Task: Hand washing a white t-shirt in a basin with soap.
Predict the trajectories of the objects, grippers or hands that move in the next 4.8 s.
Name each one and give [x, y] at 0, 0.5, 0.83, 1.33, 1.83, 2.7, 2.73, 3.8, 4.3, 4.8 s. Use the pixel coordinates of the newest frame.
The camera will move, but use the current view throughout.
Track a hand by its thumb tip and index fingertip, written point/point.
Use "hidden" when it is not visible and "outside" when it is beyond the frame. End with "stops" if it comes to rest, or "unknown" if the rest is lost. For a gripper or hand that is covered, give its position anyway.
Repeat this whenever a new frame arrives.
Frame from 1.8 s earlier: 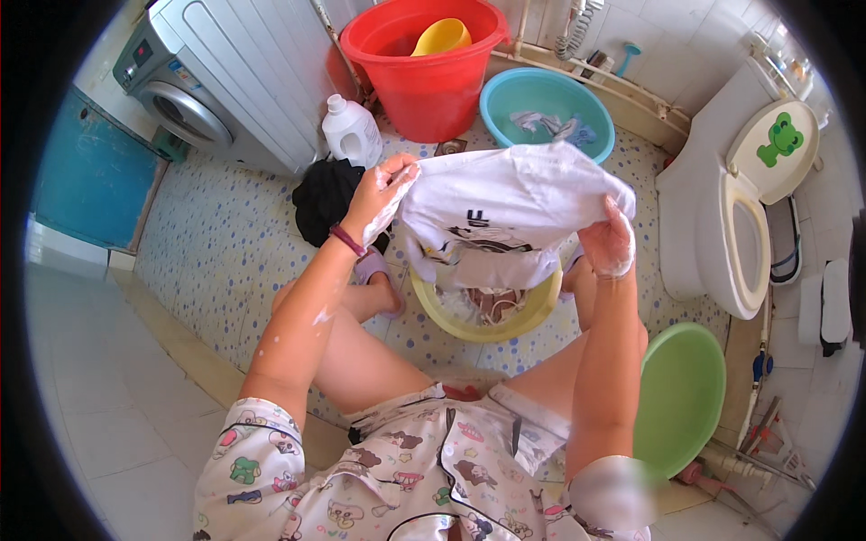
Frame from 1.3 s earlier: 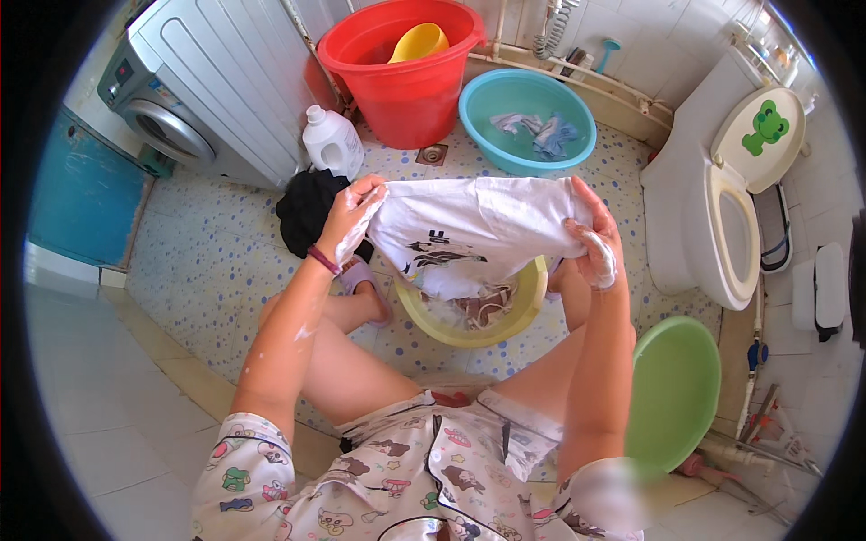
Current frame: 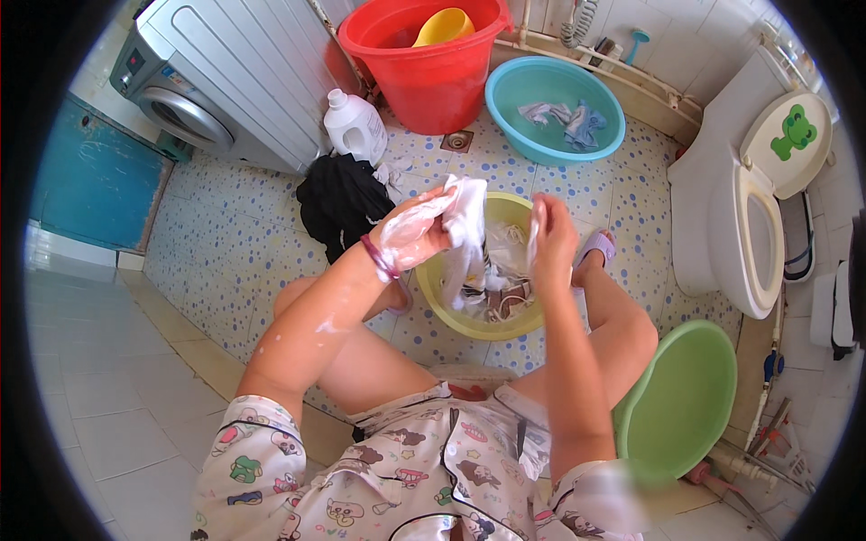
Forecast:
white printed t-shirt: [464, 230] [479, 186] [474, 171] [484, 194] [491, 190] [503, 232] [502, 232] [483, 240] [483, 260] [484, 276]
left hand: [455, 193]/[473, 189] [438, 134]/[455, 132] [432, 118]/[447, 119] [354, 125]/[360, 112] [393, 115]/[398, 119] [503, 202]/[498, 186] [502, 212]/[496, 197] [421, 187]/[430, 186] [473, 227]/[474, 232] [477, 247]/[483, 259]
right hand: [534, 211]/[539, 203] [511, 220]/[524, 220] [497, 199]/[510, 196] [573, 126]/[569, 123] [607, 128]/[598, 135] [505, 179]/[503, 180] [502, 186]/[501, 184] [565, 249]/[557, 242] [511, 269]/[509, 271] [479, 260]/[481, 266]

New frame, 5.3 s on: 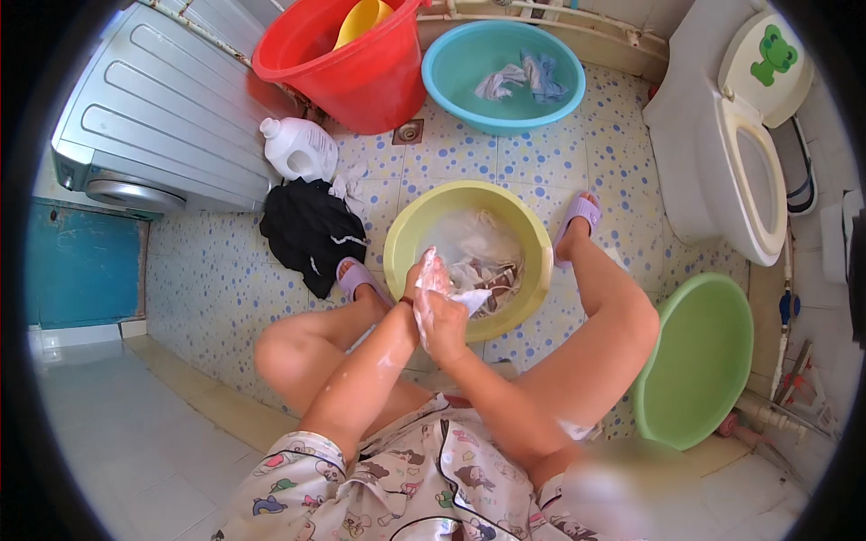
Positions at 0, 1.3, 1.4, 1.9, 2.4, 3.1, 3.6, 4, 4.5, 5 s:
white printed t-shirt: [457, 292] [449, 285] [451, 285] [446, 289] stops
small pale soap bar: [547, 270] [554, 253] [557, 255] [471, 249] [448, 252] [466, 242] [551, 255] [556, 251] [559, 277] [559, 277]
left hand: [440, 251]/[442, 269] [434, 284]/[455, 266] [435, 281]/[454, 264] [435, 274]/[453, 265] [419, 271]/[444, 263] [418, 270]/[446, 264] [411, 268]/[437, 266] [415, 266]/[443, 267] [423, 269]/[451, 268] [417, 262]/[430, 270]
right hand: [435, 285]/[435, 289] [546, 273]/[557, 250] [549, 274]/[559, 252] [459, 271]/[467, 255] [450, 264]/[457, 244] [468, 266]/[474, 247] [549, 271]/[557, 272] [535, 258]/[549, 251] [508, 269]/[519, 258] [411, 297]/[425, 296]

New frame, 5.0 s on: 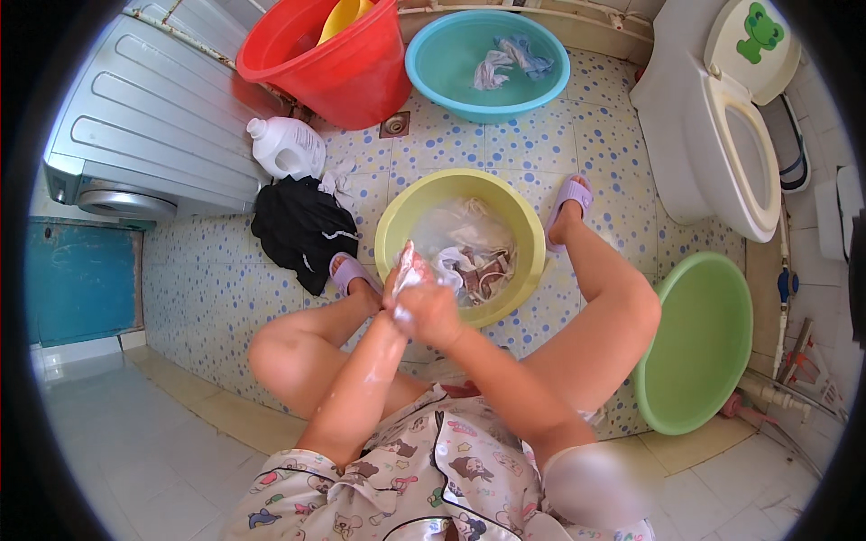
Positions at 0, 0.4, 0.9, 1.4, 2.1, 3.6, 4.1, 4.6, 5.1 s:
left hand: [410, 250]/[424, 257] [424, 247]/[434, 259] [424, 242]/[435, 255] [410, 255]/[423, 254] [429, 235]/[440, 251] [432, 261]/[438, 255] [428, 245]/[435, 243] [440, 249]/[456, 246] [437, 243]/[451, 241]
right hand: [406, 285]/[419, 284] [430, 257]/[438, 259] [416, 274]/[422, 270] [411, 279]/[418, 285] [432, 256]/[440, 259] [491, 237]/[485, 250] [439, 277]/[443, 276] [441, 254]/[448, 258] [436, 250]/[445, 257]

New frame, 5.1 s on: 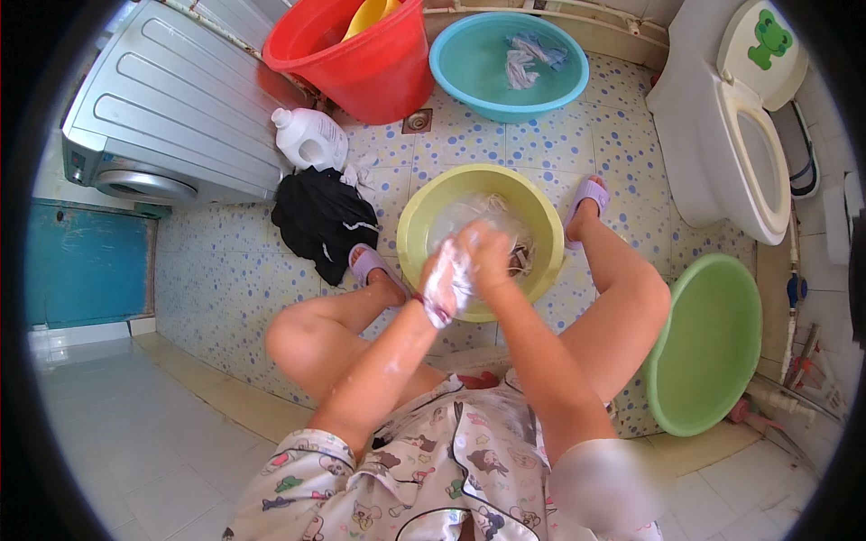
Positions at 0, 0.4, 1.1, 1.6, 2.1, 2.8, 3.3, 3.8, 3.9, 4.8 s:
white printed t-shirt: [460, 270] [468, 281] [445, 260] [450, 261] [453, 276] [468, 252] [445, 255] [439, 263] [446, 265] [438, 262]
left hand: [450, 234]/[463, 233] [447, 243]/[457, 244] [427, 235]/[430, 242] [414, 234]/[426, 234] [446, 237]/[461, 236] [462, 258]/[465, 253] [420, 236]/[440, 236] [441, 238]/[455, 240] [440, 240]/[453, 244] [428, 235]/[437, 228]
right hand: [450, 239]/[458, 247] [472, 233]/[481, 239] [484, 269]/[487, 260] [442, 269]/[450, 271] [451, 241]/[455, 245] [468, 211]/[476, 227] [423, 265]/[432, 261] [448, 243]/[456, 249] [443, 254]/[449, 257] [467, 276]/[469, 271]

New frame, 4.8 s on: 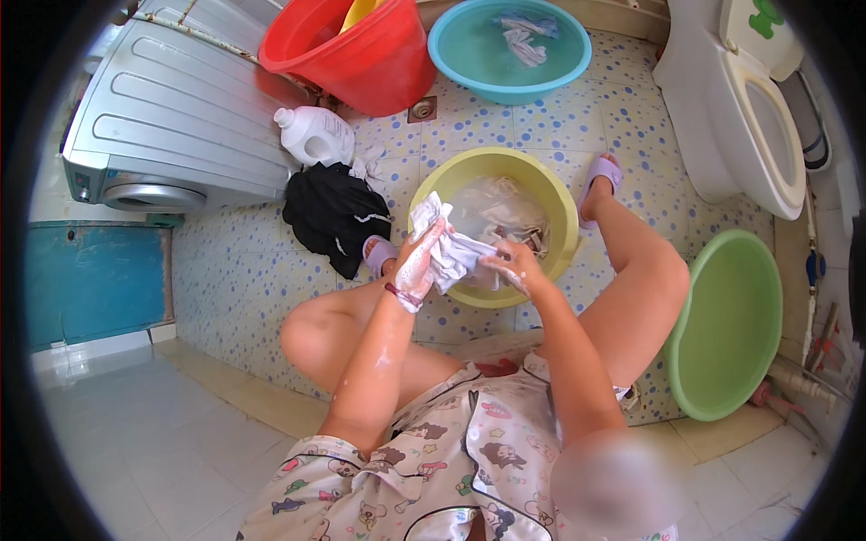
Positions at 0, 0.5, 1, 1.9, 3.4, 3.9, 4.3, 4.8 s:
white printed t-shirt: [452, 248] [467, 250] [470, 246] [493, 257] [497, 215] [502, 252] [504, 248] [491, 235]
left hand: [440, 220]/[448, 213] [443, 209]/[455, 216] [435, 211]/[440, 224] [424, 215]/[445, 216] [467, 200]/[454, 187] [505, 242]/[507, 223] [502, 260]/[498, 242] [479, 220]/[495, 220]
right hand: [482, 262]/[485, 256] [445, 232]/[456, 238] [447, 237]/[454, 247] [424, 261]/[441, 251] [563, 221]/[556, 220] [514, 247]/[520, 234] [520, 232]/[522, 232] [505, 215]/[505, 213]

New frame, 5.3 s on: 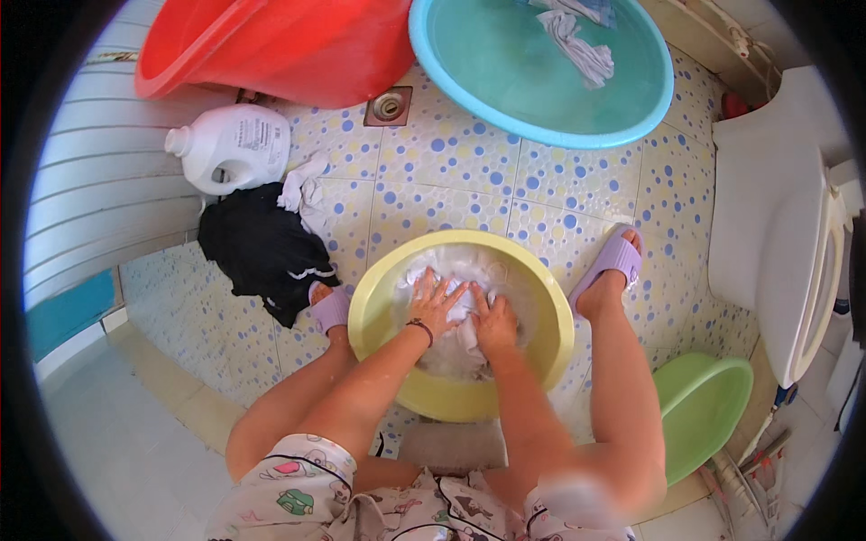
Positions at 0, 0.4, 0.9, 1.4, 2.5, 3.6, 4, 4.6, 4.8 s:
white printed t-shirt: [460, 308] [456, 287] [454, 341] [450, 288] [439, 337] [442, 347] [413, 382] [417, 393] [411, 419]
left hand: [456, 323]/[465, 285] [457, 299]/[441, 276] [440, 320]/[456, 314] [460, 327]/[470, 282] [430, 321]/[445, 312] [432, 368]/[431, 348] [389, 323]/[431, 348] [417, 385]/[433, 367] [405, 454]/[431, 430]
right hand: [476, 318]/[476, 287] [465, 310]/[475, 295] [474, 317]/[480, 324] [490, 309]/[483, 279] [465, 312]/[467, 318] [464, 352]/[474, 356] [412, 435]/[416, 427] [438, 424]/[429, 418] [475, 372]/[470, 352]

